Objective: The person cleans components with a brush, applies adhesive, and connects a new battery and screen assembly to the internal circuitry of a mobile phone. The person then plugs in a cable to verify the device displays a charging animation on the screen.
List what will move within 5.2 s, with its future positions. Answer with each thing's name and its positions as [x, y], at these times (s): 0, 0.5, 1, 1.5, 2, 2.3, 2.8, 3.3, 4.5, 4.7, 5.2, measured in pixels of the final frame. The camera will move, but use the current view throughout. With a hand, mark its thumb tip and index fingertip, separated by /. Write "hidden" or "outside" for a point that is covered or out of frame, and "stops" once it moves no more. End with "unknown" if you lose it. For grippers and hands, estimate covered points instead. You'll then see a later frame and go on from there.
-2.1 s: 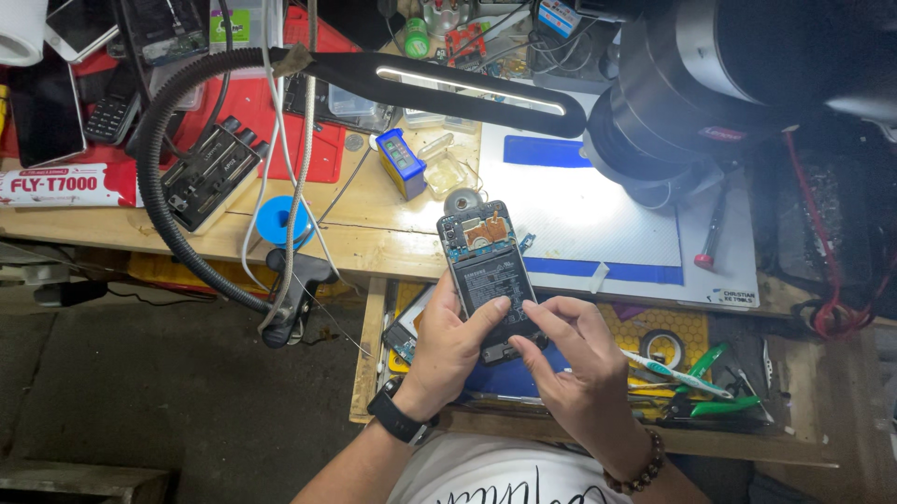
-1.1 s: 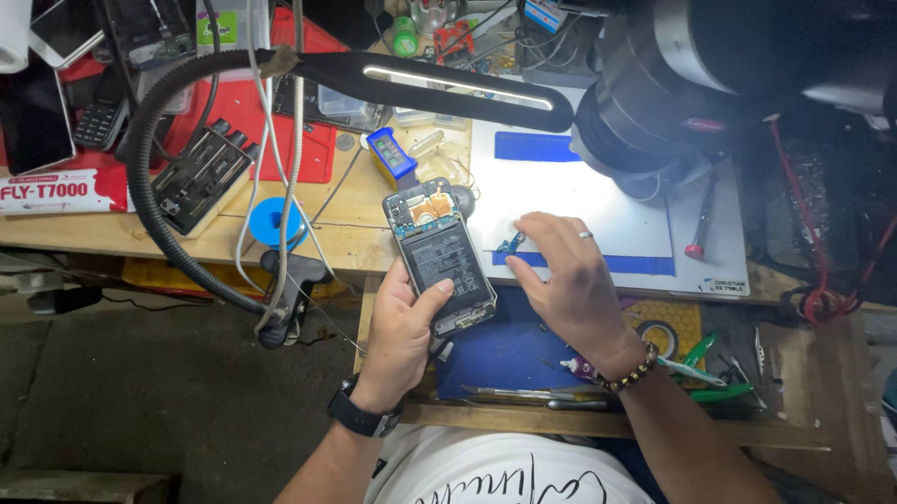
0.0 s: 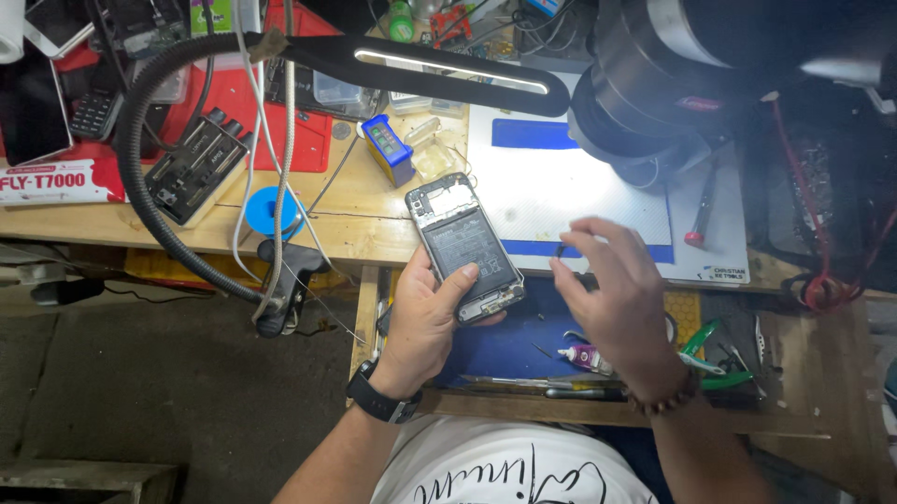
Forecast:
small blue circuit board: [562, 251] [562, 225] [562, 225] [562, 225] [562, 225] [562, 225] [584, 220] [572, 249] [499, 284] stops
left hand: [473, 266]/[472, 234] [473, 262]/[476, 235] [478, 262]/[479, 236] [479, 262]/[477, 235] [475, 264]/[474, 236] [486, 272]/[468, 223] [487, 277]/[467, 226] [493, 274]/[470, 226] [485, 265]/[468, 226] stops
right hand: [549, 266]/[563, 239] [514, 298]/[517, 284] [511, 286]/[508, 275] [515, 283]/[506, 271] [572, 235]/[570, 219] [556, 247]/[583, 217] [583, 229]/[586, 221] [590, 252]/[591, 230] [519, 294]/[519, 282] stops

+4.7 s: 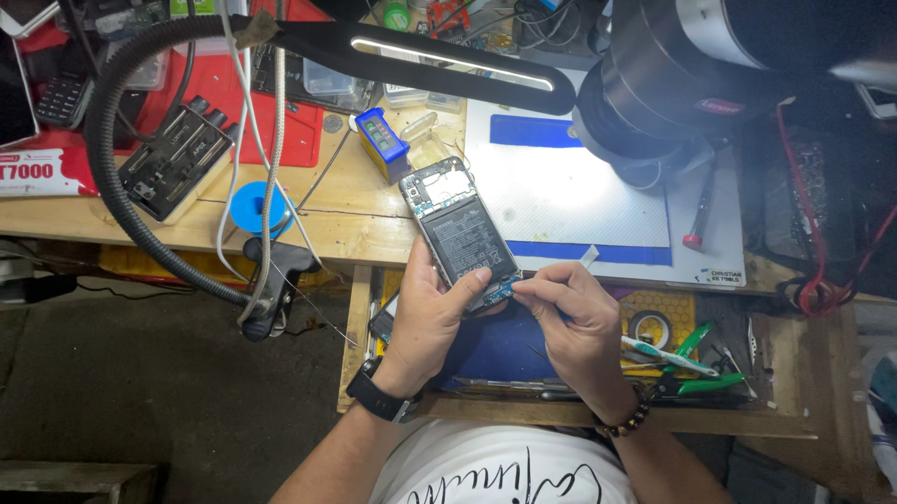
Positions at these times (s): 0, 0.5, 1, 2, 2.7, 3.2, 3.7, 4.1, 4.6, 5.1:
opened smartphone: [460, 234] [458, 235] [460, 237] [468, 231] [470, 232] [473, 234] [479, 238] [483, 241] stops
small blue circuit board: [500, 290] [501, 292] [502, 293] [508, 290] [508, 296] [507, 299] [510, 303] stops
left hand: [484, 268]/[469, 228] [485, 269]/[469, 228] [483, 272]/[465, 227] [492, 297]/[470, 221] [499, 296]/[479, 227] [501, 298]/[483, 229] [503, 302]/[485, 227] [501, 303]/[489, 230] [502, 301]/[494, 233] [501, 296]/[495, 234]
right hand: [518, 294]/[517, 282] [518, 299]/[524, 284] [527, 309]/[508, 294] [514, 305]/[511, 290] [511, 316]/[517, 286] [515, 319]/[519, 290] [517, 323]/[519, 295] [518, 326]/[521, 299] stops

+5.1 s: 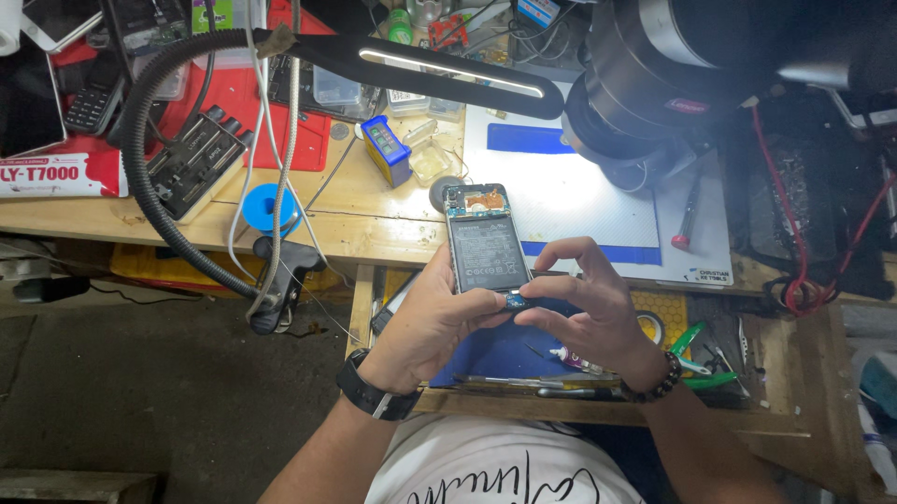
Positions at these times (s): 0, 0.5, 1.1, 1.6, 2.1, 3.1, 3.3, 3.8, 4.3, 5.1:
opened smartphone: [485, 246] [486, 247] [486, 244] [485, 243] [485, 240] [488, 240] [489, 239] [500, 229] [500, 225] [503, 216]
small blue circuit board: [513, 300] [515, 296] [513, 290] [511, 288] [514, 291] [517, 295] [518, 295] [526, 287] [514, 283] [508, 275]
left hand: [500, 296]/[494, 238] [496, 293]/[500, 234] [495, 284]/[502, 232] [494, 285]/[505, 241] [498, 285]/[501, 231] [500, 289]/[500, 227] [501, 292]/[501, 228] [510, 282]/[507, 221] [504, 277]/[501, 214] [278, 352]/[238, 328]
right hand: [519, 329]/[526, 291] [519, 312]/[523, 286] [513, 305]/[519, 285] [514, 303]/[517, 284] [513, 302]/[520, 282] [516, 306]/[522, 289] [517, 307]/[524, 290] [529, 303]/[545, 266] [529, 287]/[513, 293] [518, 301]/[498, 307]

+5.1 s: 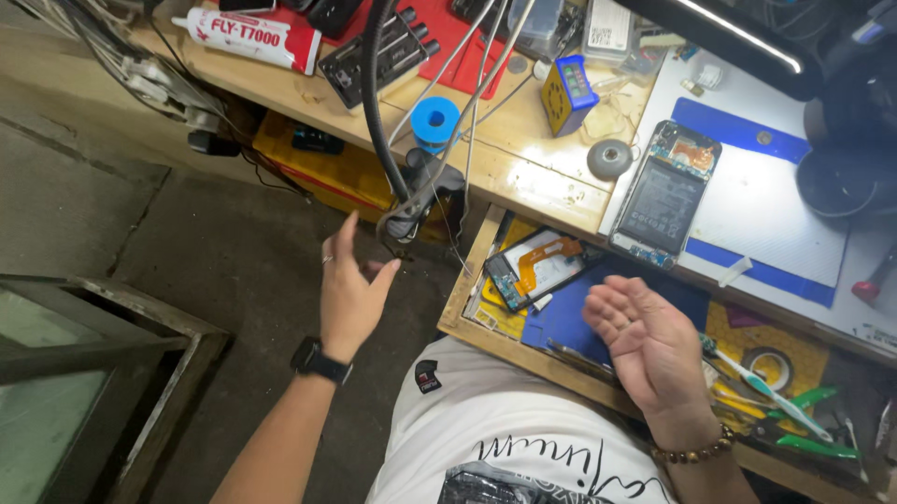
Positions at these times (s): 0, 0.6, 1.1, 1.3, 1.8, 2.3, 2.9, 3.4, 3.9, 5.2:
opened smartphone: [666, 193] [666, 193] [666, 193] [666, 193] [676, 188] [679, 187] [683, 184] [683, 185] [682, 191] [675, 223]
small blue circuit board: [656, 258] [656, 258] [656, 258] [656, 258] [667, 250] [675, 248] [679, 246] [680, 248] [679, 252] [670, 284]
beige charging cable with yellow tag: [469, 109] [353, 210] [418, 233] [476, 260] [478, 254] [474, 251] [471, 250] [471, 250] [462, 251] [454, 262]
left hand: [392, 258]/[363, 224] [386, 307]/[401, 300] [404, 299]/[392, 269] [446, 293]/[416, 246] [630, 243]/[631, 266] [637, 241]/[642, 270] [642, 242]/[644, 271] [644, 244]/[642, 276] [637, 248]/[632, 277] [642, 271]/[654, 282]
right hand: [641, 283]/[614, 283] [468, 413]/[455, 359] [699, 439]/[672, 420] [652, 343]/[625, 331] [625, 299]/[608, 306] [628, 291]/[601, 295] [629, 288]/[602, 293] [629, 286]/[605, 290] [633, 288]/[605, 293] [696, 282]/[646, 278]

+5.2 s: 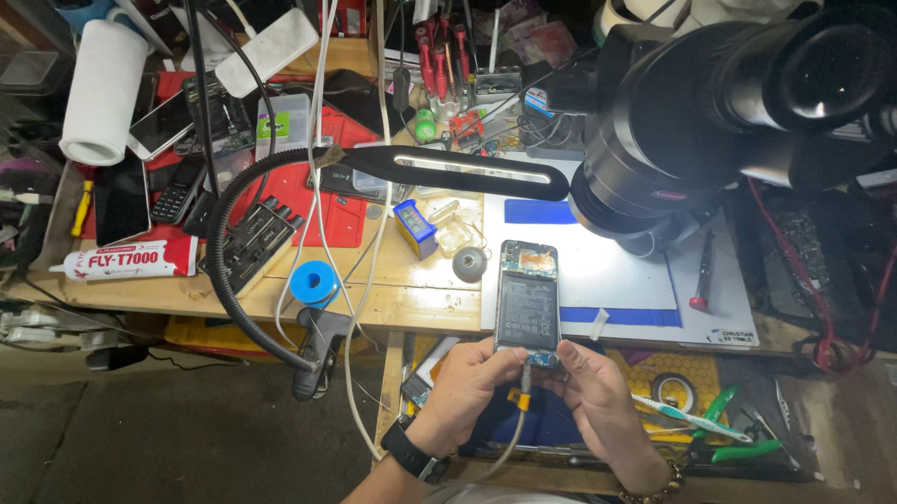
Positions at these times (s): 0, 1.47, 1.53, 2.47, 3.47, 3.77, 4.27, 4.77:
opened smartphone: [527, 302] [494, 320] [491, 316] [462, 283] [474, 289] stops
beige charging cable with yellow tag: [352, 399] [345, 413] [344, 415] [331, 409] [334, 403] [337, 399] [337, 397] [342, 393]
small white plastic strip: [598, 323] [598, 323] [598, 323] [598, 323] [598, 323] [598, 323] [601, 326] [601, 364]
left hand: [519, 351]/[536, 355] [481, 325]/[504, 278] [463, 316]/[512, 279] [415, 283]/[490, 246] [429, 291]/[502, 252] [432, 290]/[503, 257] [429, 287]/[502, 254] [438, 286]/[509, 253]
right hand: [569, 343]/[534, 350] [494, 409]/[504, 351] [492, 415]/[502, 357] outside [550, 317]/[560, 313] [611, 281]/[610, 277] [596, 324]/[606, 313] [610, 361]/[616, 354]

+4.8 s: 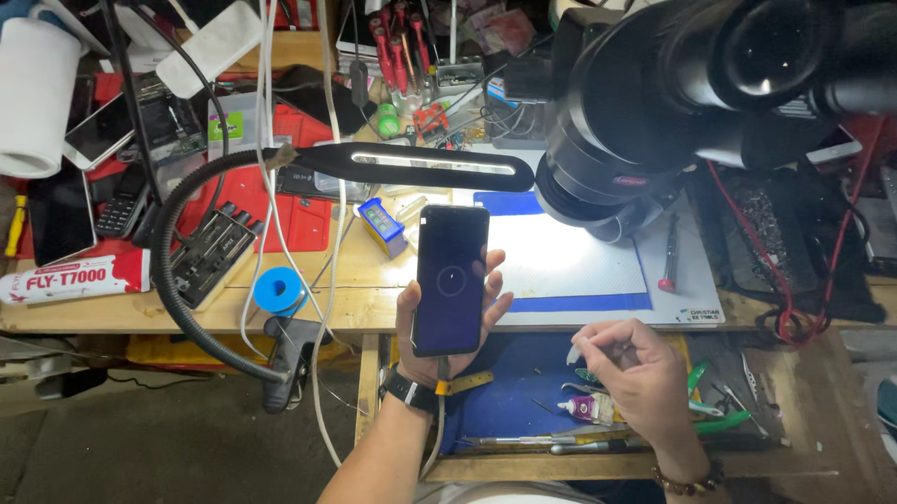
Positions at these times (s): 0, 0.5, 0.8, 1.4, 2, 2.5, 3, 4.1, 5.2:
beige charging cable with yellow tag: [317, 399] [320, 392] [325, 375] [317, 379] [328, 350] [318, 377] [318, 403] [314, 405] [315, 411]
small white plastic strip: [576, 350] [622, 329] [629, 323] [692, 333] [721, 334] [690, 320] [701, 338] hidden hidden
left hand: [409, 284]/[480, 246] [408, 285]/[476, 248] [410, 282]/[473, 241] [409, 284]/[473, 242] [405, 279]/[466, 235] [403, 283]/[461, 242] [414, 287]/[484, 248] [401, 284]/[476, 244] [409, 291]/[471, 251]
right hand: [584, 347]/[589, 340] [643, 329]/[639, 311] [641, 327]/[640, 314] [709, 333]/[715, 317] [733, 331]/[745, 326] [700, 324]/[714, 315] [708, 330]/[723, 329] [448, 388]/[455, 293] [424, 374]/[441, 270]

